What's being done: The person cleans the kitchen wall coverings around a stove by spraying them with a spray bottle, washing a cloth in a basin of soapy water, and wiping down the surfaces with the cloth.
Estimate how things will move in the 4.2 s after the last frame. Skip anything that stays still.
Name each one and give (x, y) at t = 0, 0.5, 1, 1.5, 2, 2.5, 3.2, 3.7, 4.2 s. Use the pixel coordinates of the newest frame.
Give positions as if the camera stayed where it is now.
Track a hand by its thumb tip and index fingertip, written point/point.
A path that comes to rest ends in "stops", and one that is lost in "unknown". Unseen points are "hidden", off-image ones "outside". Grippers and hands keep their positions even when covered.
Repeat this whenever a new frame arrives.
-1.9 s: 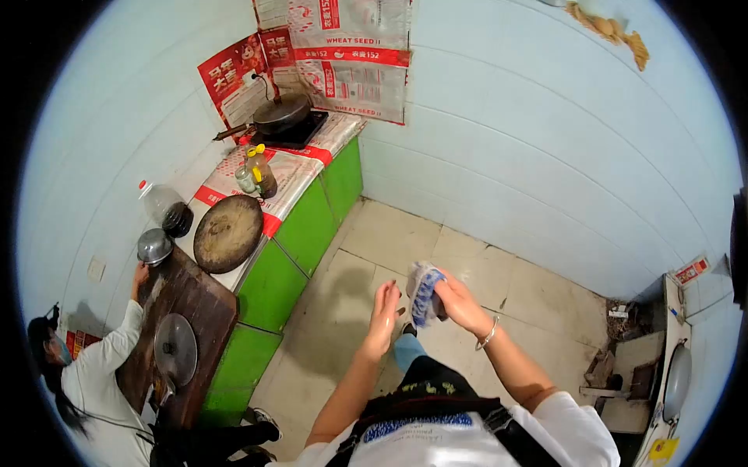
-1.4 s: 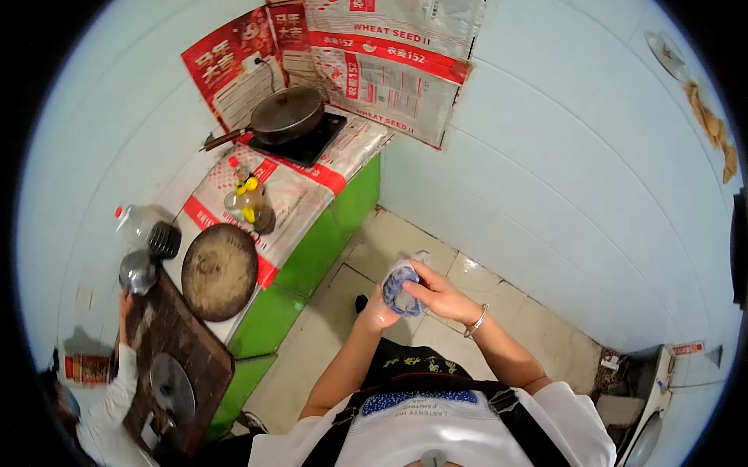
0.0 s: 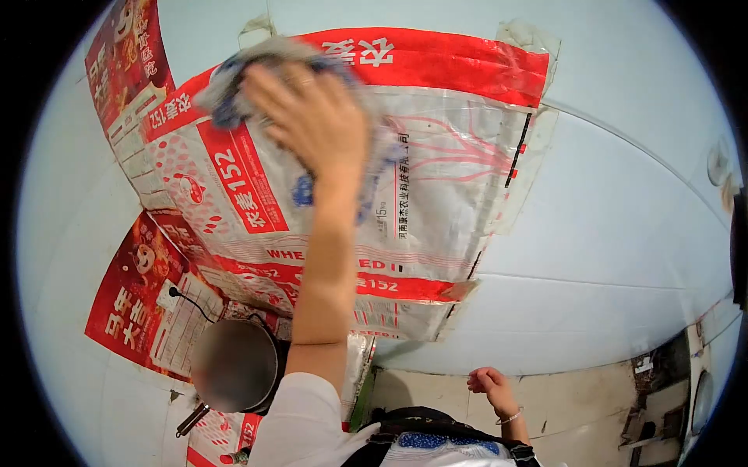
blue and grey cloth: (298, 111) (306, 158) (337, 242) (326, 277) (346, 251) (192, 176) (200, 75) (303, 185) (419, 310)
left hand: (342, 75)/(299, 54) (328, 137)/(302, 114) (368, 229)/(339, 202) (369, 258)/(348, 238) (395, 264)/(373, 235) (190, 137)/(162, 127) (244, 22)/(197, 4) (343, 176)/(313, 132) (431, 294)/(420, 284)
right hand: (480, 368)/(472, 373) (487, 358)/(480, 363) (439, 386)/(434, 388) (397, 382)/(395, 382) (458, 380)/(452, 386) (490, 375)/(483, 381) (503, 382)/(494, 387) (503, 381)/(497, 386) (521, 383)/(513, 388)

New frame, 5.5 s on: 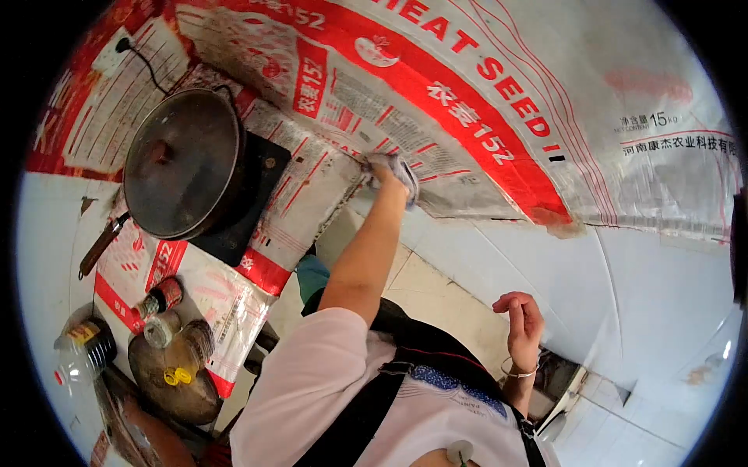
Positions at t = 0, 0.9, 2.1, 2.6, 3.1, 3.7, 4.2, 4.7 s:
blue and grey cloth: (397, 177) (295, 107) (317, 24) hidden outside outside hidden hidden
left hand: (402, 155)/(406, 156) (291, 82)/(276, 84) (411, 27)/outside unknown
right hand: (516, 297)/(505, 298) (492, 136)/(485, 127) (490, 141)/(485, 134) (495, 133)/(491, 126) (596, 99)/(597, 79) (588, 94)/(593, 77) (592, 112)/(599, 95) (594, 108)/(603, 85)

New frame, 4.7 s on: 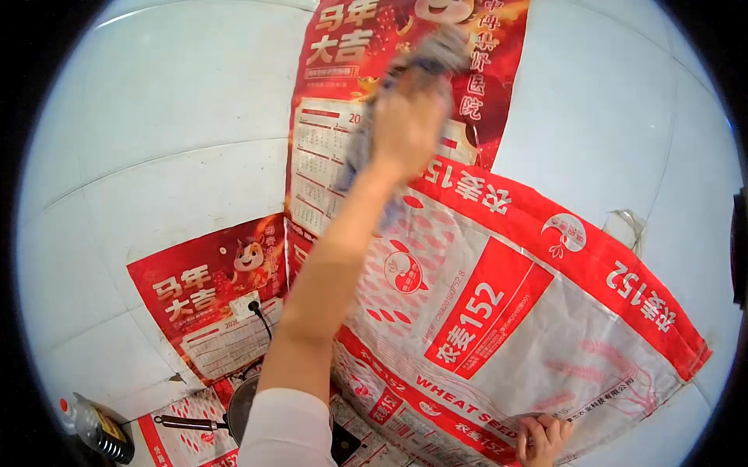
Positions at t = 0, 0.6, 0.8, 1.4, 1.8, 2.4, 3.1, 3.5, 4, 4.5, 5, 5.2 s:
blue and grey cloth: (403, 117) (314, 335) (324, 349) (310, 362) (296, 343) (349, 419) (334, 344) (327, 347) (320, 349) (367, 409) outside outside
left hand: (434, 108)/(434, 84) (325, 322)/(314, 317) (332, 326)/(319, 316) (309, 350)/(313, 348) (298, 339)/(303, 337) (360, 418)/(348, 404) outside outside outside outside outside outside
right hand: (524, 428)/(527, 418) (524, 420)/(526, 414) (524, 418)/(528, 411) (508, 415)/(523, 414) (504, 414)/(519, 413) (468, 450)/(469, 431) (347, 354)/(330, 341) (344, 380)/(332, 372) (319, 354)/(319, 344) (381, 415)/(375, 410) outside outside

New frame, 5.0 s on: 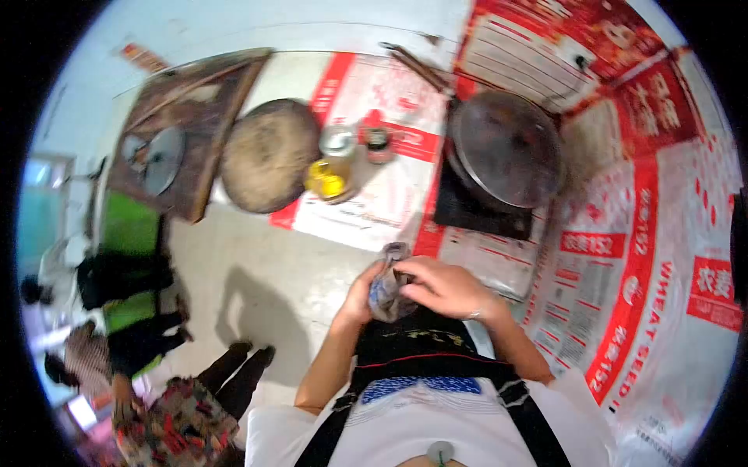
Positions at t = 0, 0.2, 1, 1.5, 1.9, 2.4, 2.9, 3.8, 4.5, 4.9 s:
blue and grey cloth: (390, 286) (345, 309) (207, 374) (185, 360) (165, 342) (164, 337) (142, 334) hidden hidden (185, 430)
left hand: (379, 259)/(399, 258) (320, 286)/(350, 278) (195, 377)/(194, 363) (177, 369)/(175, 356) (159, 351)/(157, 338) (161, 346)/(158, 337) (140, 341)/(140, 335) (210, 421)/(209, 415) (200, 437)/(199, 432) (184, 433)/(182, 429)
right hand: (406, 289)/(403, 267) (443, 297)/(444, 286) (201, 334)/(203, 324) (172, 293)/(173, 285) (155, 253)/(159, 246) (137, 250)/(139, 245) (121, 257)/(124, 252) (137, 389)/(140, 388) (142, 424)/(144, 424) (132, 411)/(133, 410)

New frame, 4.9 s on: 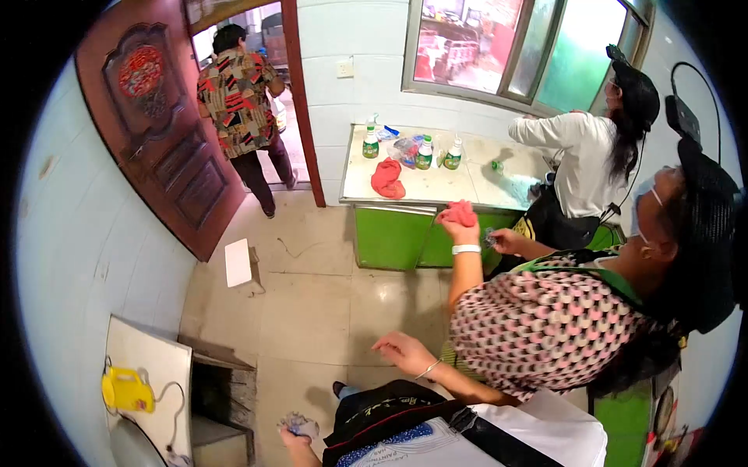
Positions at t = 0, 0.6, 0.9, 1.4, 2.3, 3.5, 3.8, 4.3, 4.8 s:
blue and grey cloth: (300, 425) (258, 347) (263, 318) (278, 264) (269, 251) (379, 302) (326, 265) (305, 251) (325, 274)
white spray bottle with green nozzle: (370, 141) (370, 141) (370, 141) (370, 141) (375, 135) (410, 423) (414, 337) (402, 273) (421, 295)
left hand: (284, 419)/(289, 411) (246, 329)/(254, 324) (254, 298)/(262, 293) (276, 243)/(284, 242) (267, 229)/(276, 232) (392, 275)/(393, 283) (332, 235)/(338, 241) (308, 220)/(318, 225) (328, 243)/(336, 246)
right hand: (383, 346)/(379, 343) (348, 258)/(345, 257) (359, 170)/(359, 169) (412, 159)/(414, 158) (380, 113)/(384, 114) (421, 401)/(426, 405) (411, 316)/(422, 317) (392, 247)/(407, 246) (410, 271)/(423, 270)

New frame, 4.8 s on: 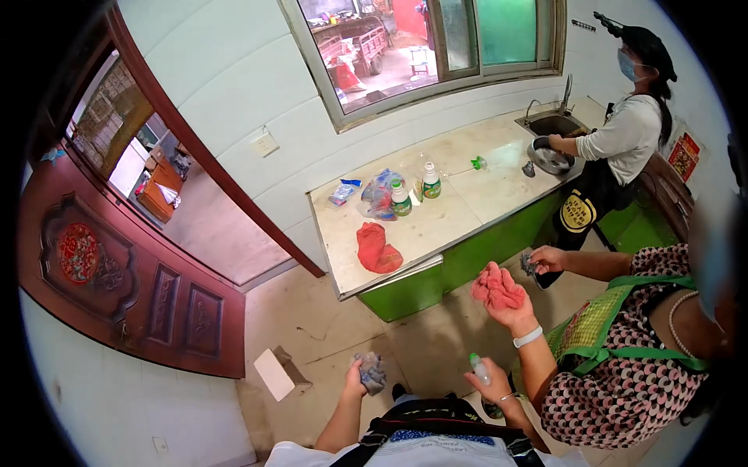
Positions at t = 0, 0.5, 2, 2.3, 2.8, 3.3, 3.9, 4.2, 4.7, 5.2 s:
blue and grey cloth: (370, 372) (345, 383) (343, 402) (339, 400) (321, 261) (324, 223) (324, 223) (324, 223) hidden hidden
white spray bottle with green nozzle: (484, 379) (473, 399) (453, 400) (433, 389) (326, 274) (313, 232) (335, 232) (341, 235) hidden hidden
left hand: (361, 356)/(370, 353) (334, 368)/(344, 365) (332, 387)/(336, 388) (326, 384)/(333, 383) (301, 250)/(306, 245) (282, 302)/(289, 303) (234, 356)/(237, 356) (214, 308)/(216, 307) (206, 263)/(208, 262) (213, 213)/(214, 213)
right hand: (466, 374)/(478, 362) (458, 392)/(472, 383) (444, 392)/(456, 379) (430, 382)/(445, 366) (334, 274)/(344, 259) (322, 235)/(328, 224) (349, 264)/(360, 256) (314, 276)/(319, 263) (217, 216)/(218, 214) (227, 172)/(229, 170)

